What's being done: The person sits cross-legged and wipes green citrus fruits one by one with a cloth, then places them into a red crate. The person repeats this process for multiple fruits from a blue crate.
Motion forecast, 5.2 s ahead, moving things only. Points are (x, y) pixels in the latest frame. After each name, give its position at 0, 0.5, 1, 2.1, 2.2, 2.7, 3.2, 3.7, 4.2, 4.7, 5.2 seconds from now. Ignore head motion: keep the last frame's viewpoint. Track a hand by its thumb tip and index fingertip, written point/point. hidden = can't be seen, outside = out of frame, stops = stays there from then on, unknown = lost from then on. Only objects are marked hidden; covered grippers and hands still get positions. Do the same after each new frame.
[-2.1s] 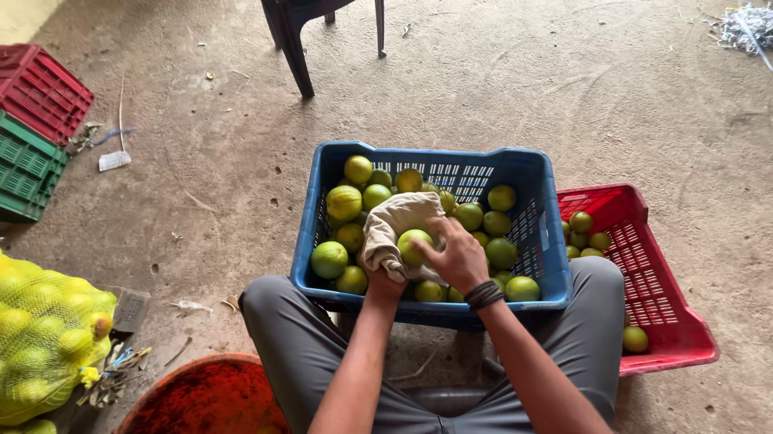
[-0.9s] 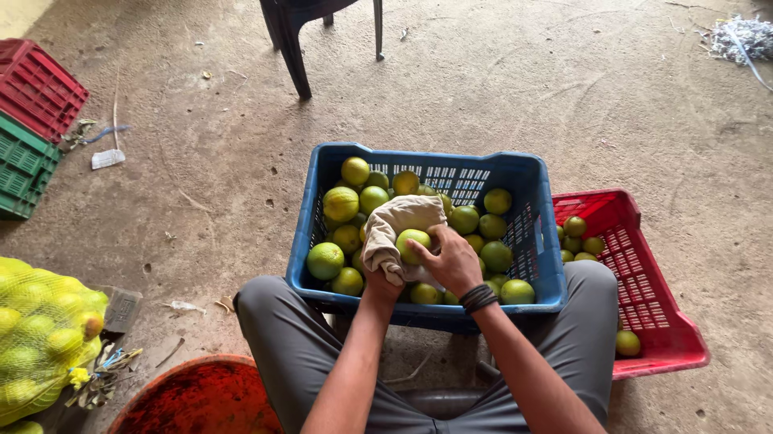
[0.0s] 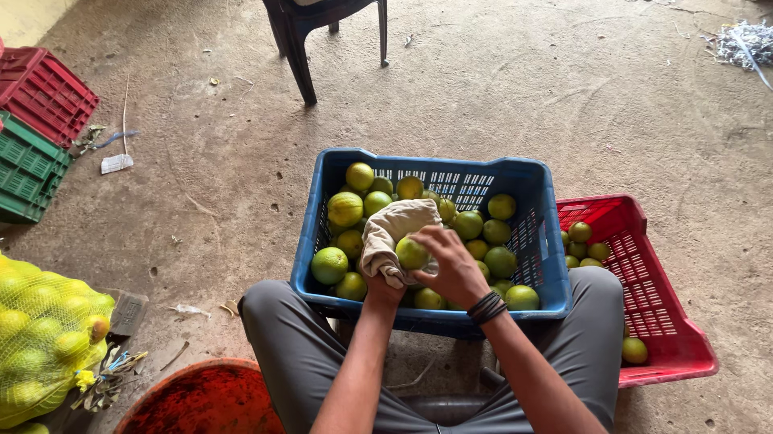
left hand: (371, 244)/(389, 236) (400, 252)/(392, 237) (406, 258)/(396, 248) (385, 242)/(391, 234) (384, 243)/(390, 235) (394, 246)/(392, 236) (383, 243)/(389, 239) (387, 242)/(393, 242) (383, 240)/(393, 239) (395, 245)/(398, 233) (384, 239)/(394, 234)
right hand: (411, 274)/(413, 238) (416, 266)/(420, 236) (416, 255)/(431, 235) (415, 272)/(414, 236) (414, 273)/(410, 239) (415, 268)/(412, 234) (407, 263)/(424, 226) (419, 249)/(435, 228) (420, 245)/(436, 227) (422, 240)/(438, 217) (426, 237)/(433, 234)

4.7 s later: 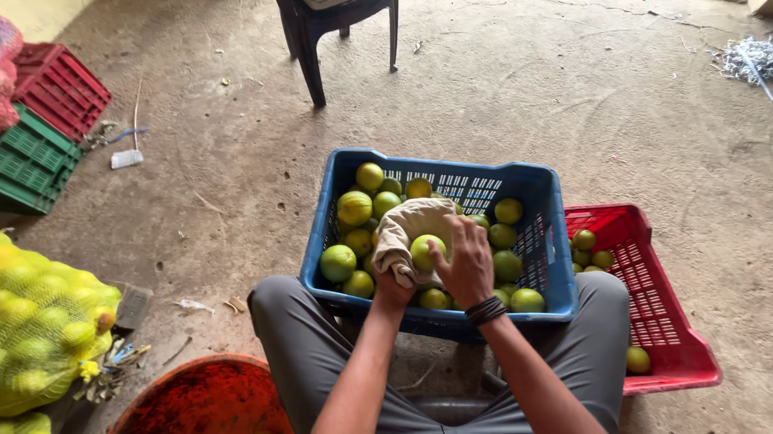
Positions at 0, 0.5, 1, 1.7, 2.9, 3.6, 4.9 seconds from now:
green citrus fruit: (428, 252) (426, 251) (420, 242) (423, 244) (422, 243) (421, 247) (642, 237)
left hand: (401, 246)/(405, 235) (390, 240)/(401, 235) (408, 247)/(403, 239) (384, 235)/(397, 232) (385, 244)/(403, 235) (382, 243)/(394, 237) (380, 239)/(382, 236)
right hand: (429, 242)/(445, 219) (432, 239)/(438, 236) (423, 250)/(434, 229) (421, 252)/(437, 232) (422, 243)/(436, 228) (415, 265)/(430, 228) (666, 235)/(640, 231)

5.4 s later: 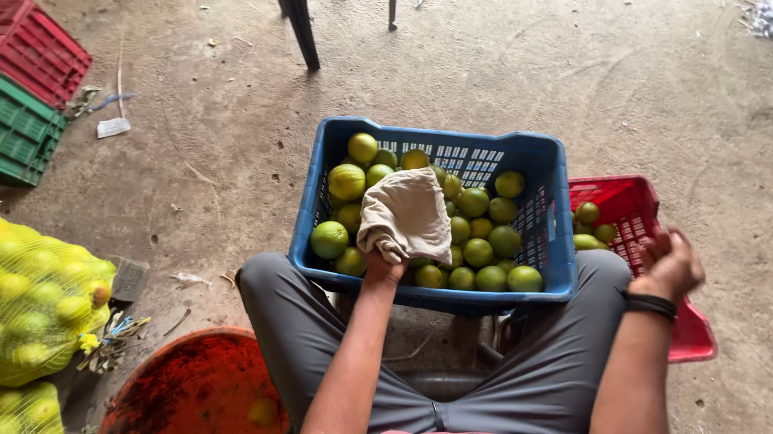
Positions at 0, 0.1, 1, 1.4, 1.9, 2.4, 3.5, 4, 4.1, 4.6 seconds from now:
beige cloth: (405, 216) (405, 215) (402, 213) (404, 211) (403, 211) (404, 213) (401, 207) (395, 203) stops
green citrus fruit: (524, 280) (524, 280) (515, 274) (515, 272) (513, 271) (491, 252) (409, 214) (411, 221) stops
left hand: (372, 214)/(381, 206) (371, 214)/(381, 206) (367, 216)/(389, 198) (372, 209)/(384, 203) (367, 214)/(391, 197) (367, 213)/(392, 197) (376, 212)/(382, 220) (373, 211)/(389, 207) (371, 213)/(388, 207) (397, 222)/(390, 205)
right hand: (675, 235)/(669, 226) (643, 213)/(639, 201) (491, 264)/(502, 262) (487, 260)/(498, 258) (491, 266)/(508, 261) (477, 253)/(482, 243) (417, 215)/(426, 222) (413, 244)/(402, 209) (412, 241)/(406, 206) (404, 218)/(434, 203)

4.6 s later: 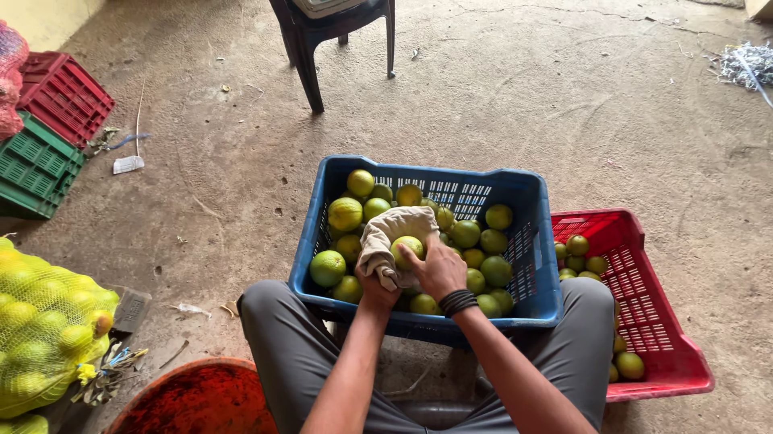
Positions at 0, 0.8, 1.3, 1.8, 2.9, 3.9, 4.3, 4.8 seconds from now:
left hand: (393, 253)/(387, 236) (399, 256)/(395, 249) (379, 250)/(390, 249) (377, 246)/(394, 238) stops
right hand: (399, 248)/(428, 235) (411, 254)/(428, 241) (423, 244)/(436, 257) (412, 259)/(429, 250) (410, 260)/(430, 250) (402, 255)/(416, 236) (401, 270)/(409, 235) (412, 270)/(419, 238)

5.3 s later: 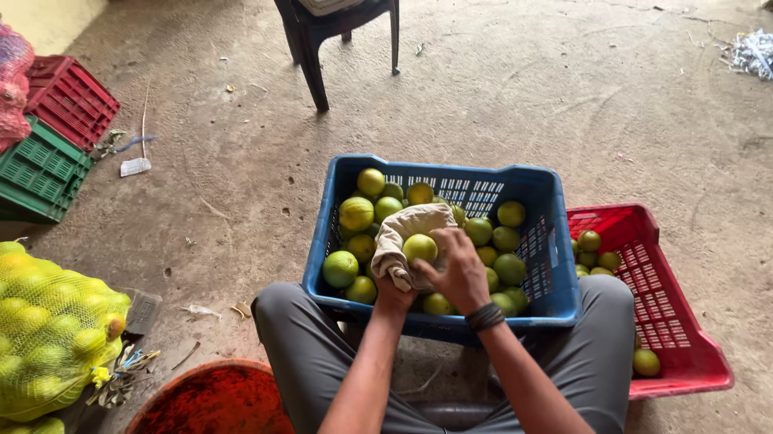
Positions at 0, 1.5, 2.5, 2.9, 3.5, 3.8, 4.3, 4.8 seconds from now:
green citrus fruit: (419, 251) (420, 249) (425, 265) (594, 240) hidden hidden hidden hidden
right hand: (417, 264)/(432, 235) (434, 236)/(443, 247) (419, 280)/(431, 248) (596, 237)/(608, 224) (670, 254)/(675, 253) (512, 260)/(516, 231) (505, 266)/(490, 248) (498, 269)/(496, 241)

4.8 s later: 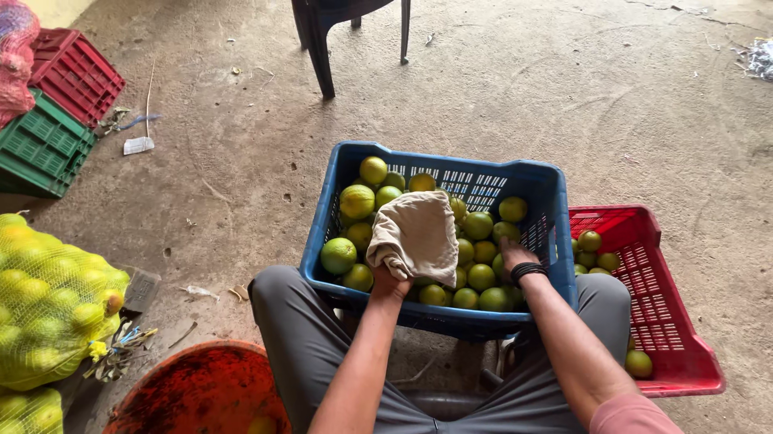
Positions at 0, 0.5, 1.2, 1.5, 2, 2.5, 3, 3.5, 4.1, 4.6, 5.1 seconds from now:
beige cloth: (413, 236) (413, 238) (404, 227) stops
green citrus fruit: (506, 263) (483, 231) (419, 242) (418, 239) (419, 240) (417, 237) (414, 238) (412, 236) (415, 238) stops
left hand: (380, 231)/(402, 217) (379, 231)/(403, 217) (381, 231)/(392, 228) (412, 240)/(399, 227) (389, 240)/(392, 231) (381, 233)/(393, 229) (374, 237)/(395, 223) (381, 236)/(400, 224) (381, 230)/(402, 216) stops
right hand: (497, 264)/(496, 237) (504, 217)/(476, 231) (434, 269)/(423, 230) (424, 263)/(428, 224) (420, 265)/(422, 228) (418, 251)/(435, 228) (418, 267)/(414, 235) (420, 244)/(429, 221) (419, 265)/(413, 229) (412, 248)/(442, 252) (420, 265)/(422, 229)

